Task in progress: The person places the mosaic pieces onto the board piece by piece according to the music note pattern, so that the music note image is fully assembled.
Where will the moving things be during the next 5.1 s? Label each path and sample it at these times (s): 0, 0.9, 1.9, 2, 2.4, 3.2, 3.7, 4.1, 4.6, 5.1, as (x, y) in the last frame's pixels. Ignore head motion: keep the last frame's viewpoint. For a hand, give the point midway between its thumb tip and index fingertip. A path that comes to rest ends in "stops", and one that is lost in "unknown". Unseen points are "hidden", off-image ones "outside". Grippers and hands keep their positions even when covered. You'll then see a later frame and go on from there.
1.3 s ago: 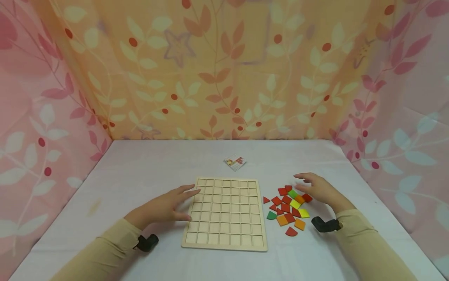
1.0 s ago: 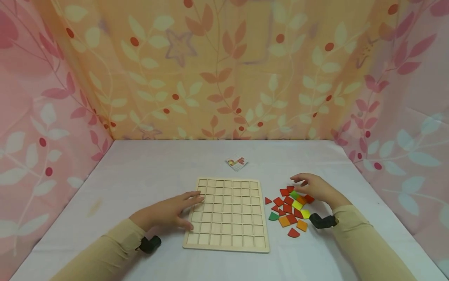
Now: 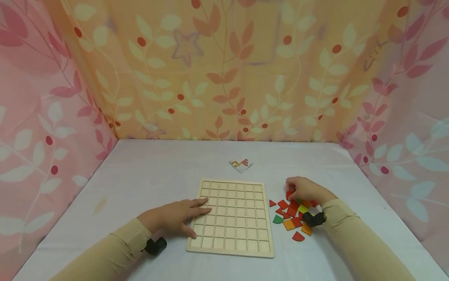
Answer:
red square tile: (289, 194) (252, 183) (229, 184) stops
right hand: (287, 197) (253, 184) (229, 183) (229, 183) (230, 183) (248, 176) (273, 187) (281, 198) (274, 204) (270, 206)

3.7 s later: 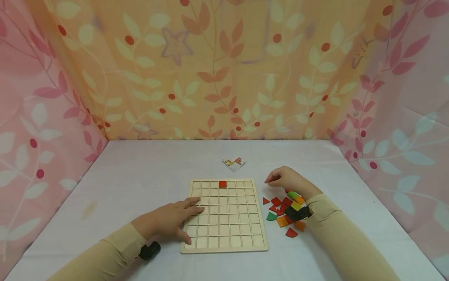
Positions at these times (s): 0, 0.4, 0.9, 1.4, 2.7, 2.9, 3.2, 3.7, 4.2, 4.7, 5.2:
red triangle tile: (265, 201) (265, 201) (265, 201) (265, 202) (253, 186) (242, 183) (234, 183) (230, 184) stops
right hand: (266, 185) (274, 196) (267, 202) (264, 204) (252, 186) (241, 182) (234, 181) (230, 184) (230, 184) (233, 179) (255, 178)

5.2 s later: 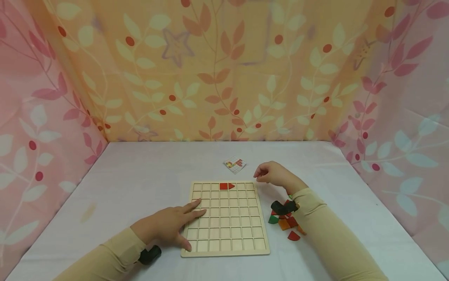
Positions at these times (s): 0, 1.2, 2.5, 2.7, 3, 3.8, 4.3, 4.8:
red square tile: hidden (276, 206) (235, 187) (229, 188) (224, 192) stops
right hand: (256, 180) (278, 209) (236, 186) (230, 187) (225, 190) (226, 193) (238, 186) (268, 186)

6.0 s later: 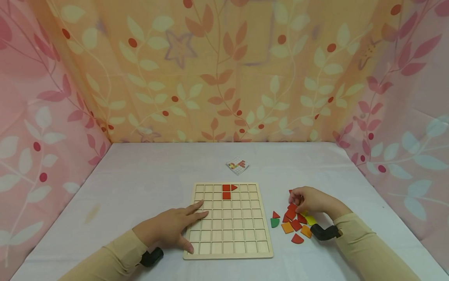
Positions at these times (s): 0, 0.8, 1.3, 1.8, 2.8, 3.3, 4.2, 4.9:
red square tile: (293, 207) (295, 206) (283, 198) (256, 194) (235, 195) stops
right hand: (293, 210) (295, 209) (283, 198) (256, 193) (236, 194) (238, 195) (273, 193) (276, 215)

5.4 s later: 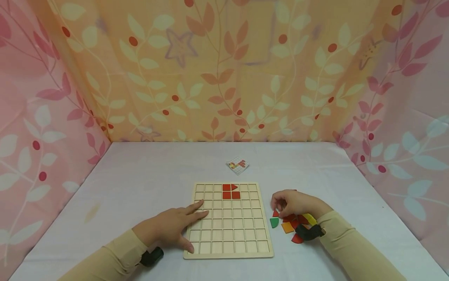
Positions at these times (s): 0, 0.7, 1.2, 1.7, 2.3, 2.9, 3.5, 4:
red triangle tile: (276, 214) (272, 204) (257, 192) (244, 194) stops
right hand: (276, 215) (273, 206) (257, 194) (246, 195) (244, 196) (244, 197) (261, 192) (287, 201)

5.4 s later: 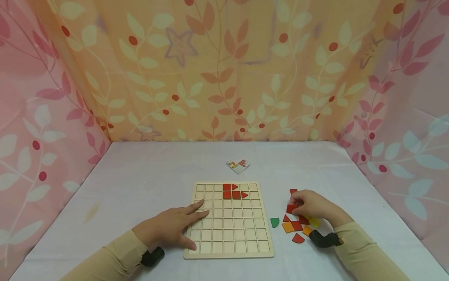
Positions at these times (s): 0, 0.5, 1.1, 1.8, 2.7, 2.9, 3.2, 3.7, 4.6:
red square tile: (291, 209) (278, 203) (243, 198) (227, 203) stops
right hand: (291, 212) (278, 205) (244, 198) (228, 201) (229, 203) (231, 201) (240, 195) (265, 200) (295, 222)

